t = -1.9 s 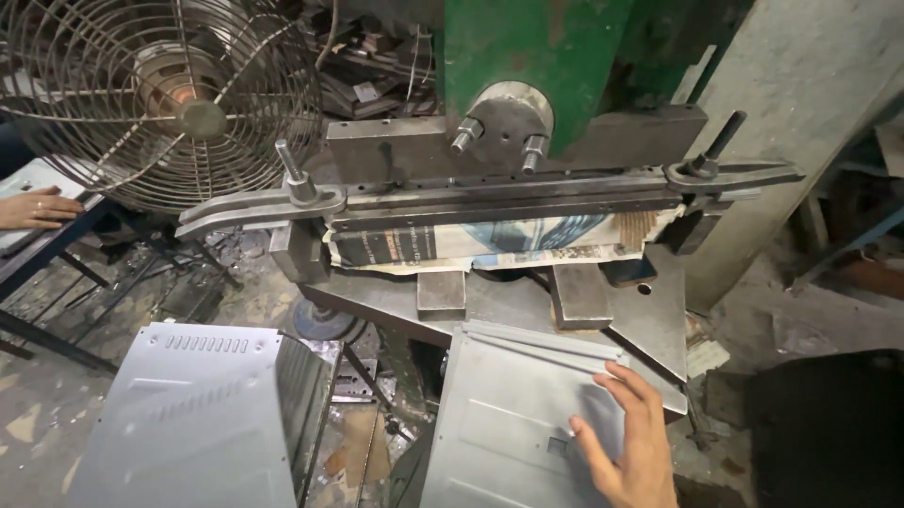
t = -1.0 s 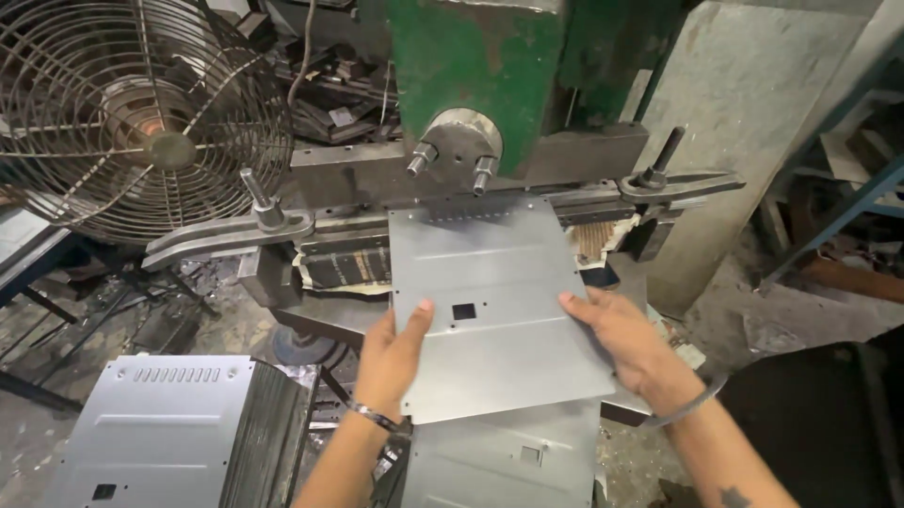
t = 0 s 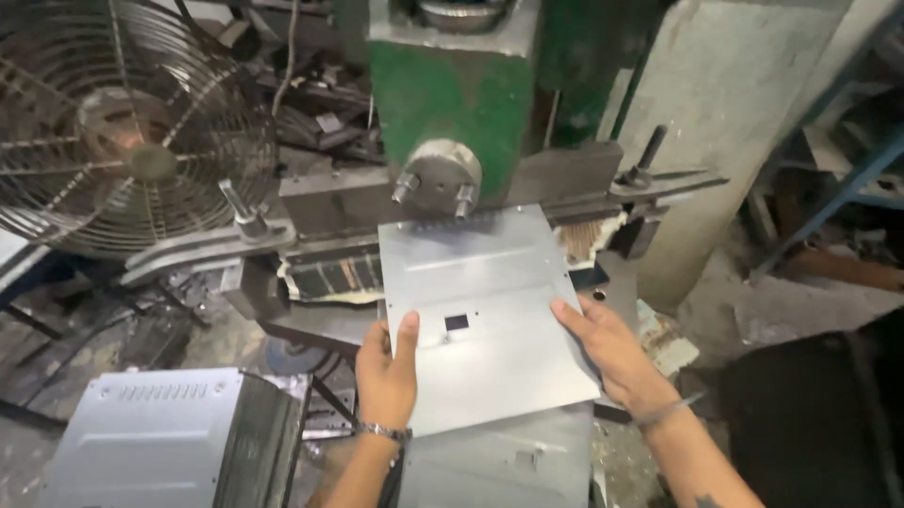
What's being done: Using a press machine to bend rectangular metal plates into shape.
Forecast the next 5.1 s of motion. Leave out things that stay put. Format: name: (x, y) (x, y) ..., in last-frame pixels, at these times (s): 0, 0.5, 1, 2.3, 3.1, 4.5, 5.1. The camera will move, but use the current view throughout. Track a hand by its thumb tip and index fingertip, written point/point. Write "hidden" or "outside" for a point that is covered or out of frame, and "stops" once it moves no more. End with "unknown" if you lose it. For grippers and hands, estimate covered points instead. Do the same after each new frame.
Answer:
grey vented metal plate: (483, 313) (462, 334) (391, 446) (488, 311) (481, 443) (490, 477) (490, 477)
grey vented metal plate: (141, 449) (141, 449) (141, 449) (141, 449) (141, 449) hidden (377, 393)
left hand: (412, 317)/(413, 329) (369, 354)/(391, 367) (457, 380)/(409, 374) (409, 291)/(413, 289) (409, 420)/(395, 402) unknown
right hand: (558, 298)/(542, 299) (546, 372)/(529, 359) (596, 365)/(534, 385) (556, 300)/(537, 311) (580, 450)/(635, 418) (588, 450)/(614, 424) (529, 364)/(478, 387)

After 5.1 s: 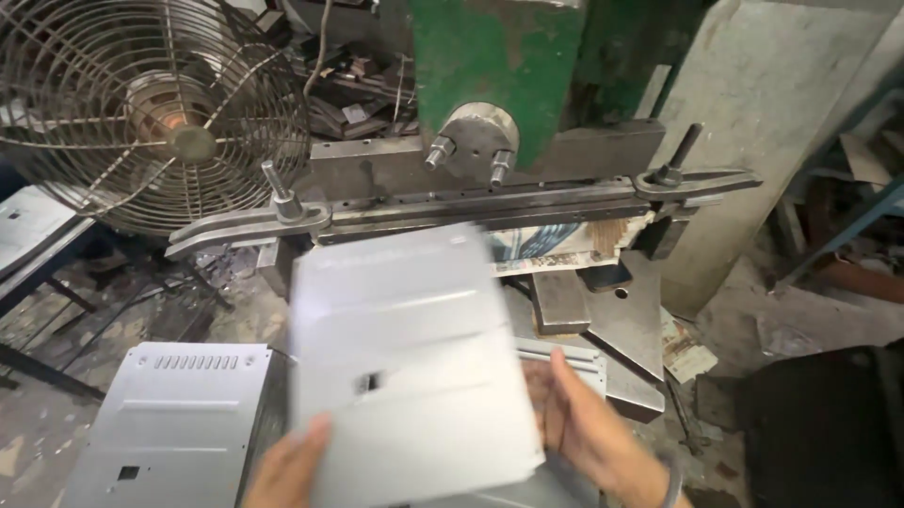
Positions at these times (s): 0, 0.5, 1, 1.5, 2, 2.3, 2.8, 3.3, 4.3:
grey vented metal plate: (410, 367) (521, 297) (520, 299) (495, 365) (407, 422) (484, 395) (518, 300) (518, 299) (516, 324)
left hand: (318, 462)/(342, 453) (450, 321)/(463, 323) (436, 298)/(452, 296) (416, 364)/(426, 367) (535, 410)/(473, 417) (454, 346)/(403, 296) (440, 282)/(446, 275) (440, 281)/(443, 275) (444, 324)/(430, 302)
right hand: (554, 352)/(502, 373) (598, 297)/(585, 305) (596, 298)/(582, 305) (572, 434)/(567, 381) (503, 484)/(513, 472) (539, 393)/(520, 387) (589, 300)/(571, 305) (588, 299)/(570, 305) (595, 363)/(593, 350)

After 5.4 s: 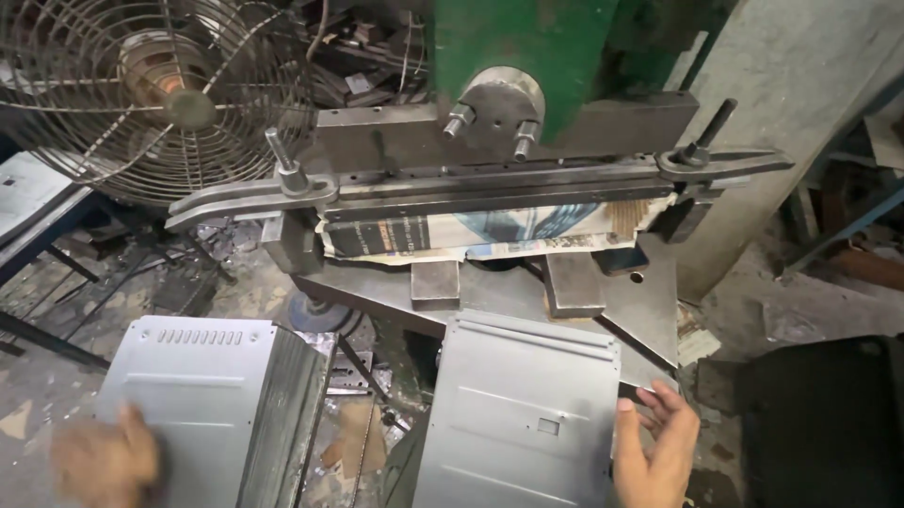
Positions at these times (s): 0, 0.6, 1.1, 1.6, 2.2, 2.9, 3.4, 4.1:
grey vented metal plate: (184, 416) (198, 415) (206, 415) (511, 291) (524, 278) (518, 344) (422, 404) (536, 275)

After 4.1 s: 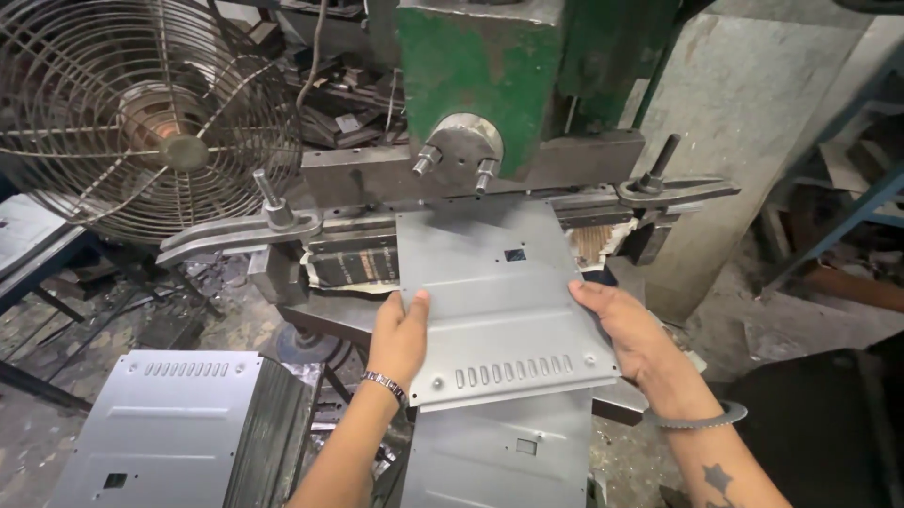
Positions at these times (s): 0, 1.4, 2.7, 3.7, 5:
grey vented metal plate: (501, 301) (493, 315) (503, 443) (498, 436) (497, 450)
left hand: (425, 293)/(423, 297) (427, 318)/(426, 310) (423, 429)/(414, 419) (427, 418)/(429, 452) (212, 401)/(178, 389)
right hand: (575, 285)/(556, 295) (569, 321)/(559, 328) (579, 451)/(587, 444) (573, 429)/(578, 452) (653, 439)/(652, 432)

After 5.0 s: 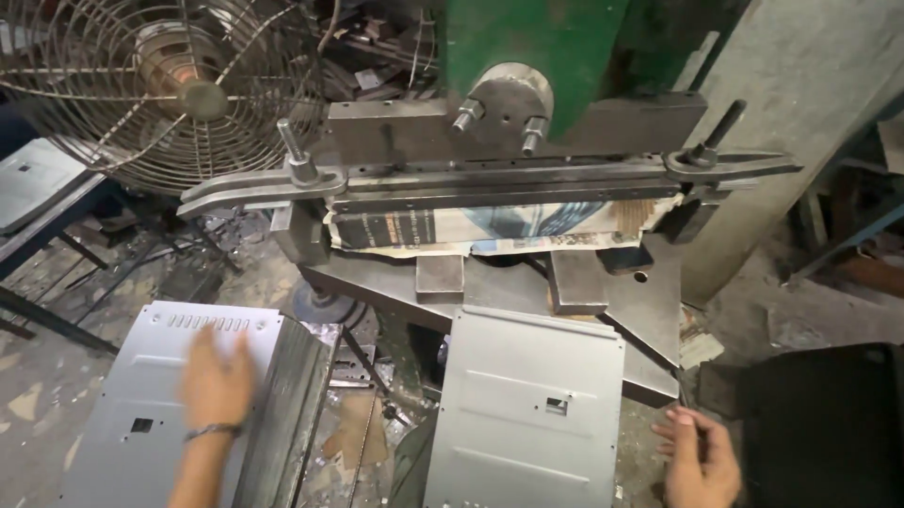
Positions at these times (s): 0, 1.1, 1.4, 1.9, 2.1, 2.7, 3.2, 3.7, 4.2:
grey vented metal plate: (177, 402) (331, 383) (361, 379) (549, 267) (550, 267) (551, 270) (534, 279) (465, 403) (514, 354)
right hand: (683, 418)/(682, 411) (680, 406)/(676, 396) (617, 361)/(578, 356) (621, 270)/(604, 281) (619, 270)/(601, 281) (622, 274)/(604, 284) (604, 312)/(587, 298) (629, 364)/(564, 372) (571, 375)/(553, 362)

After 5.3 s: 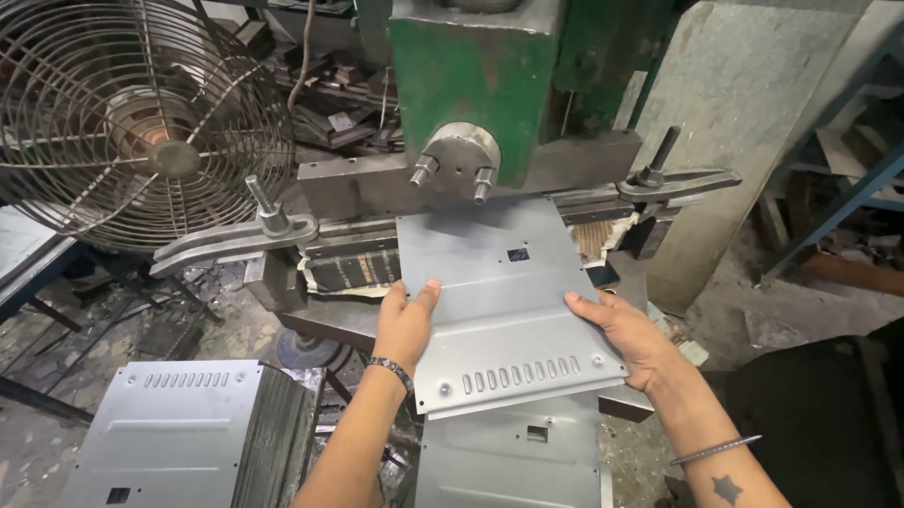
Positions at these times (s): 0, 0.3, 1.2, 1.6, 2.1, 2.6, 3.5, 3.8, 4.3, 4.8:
grey vented metal plate: (506, 302) (503, 310) (511, 444) (511, 454) stops
grey vented metal plate: (167, 443) (167, 443) (167, 443) (167, 443) hidden hidden (502, 306) (502, 306) (490, 340) (394, 426)
left hand: (434, 282)/(433, 279) (432, 289)/(431, 288) (445, 435)/(432, 425) (186, 361)/(158, 362) unknown
right hand: (571, 297)/(557, 305) (578, 302)/(562, 298) (586, 473)/(599, 455) (656, 465)/(655, 451) (666, 440)/(663, 423) (585, 391)/(556, 389) (563, 277)/(554, 281) (563, 276)/(556, 280) (568, 331)/(554, 325) (497, 418)/(476, 408)

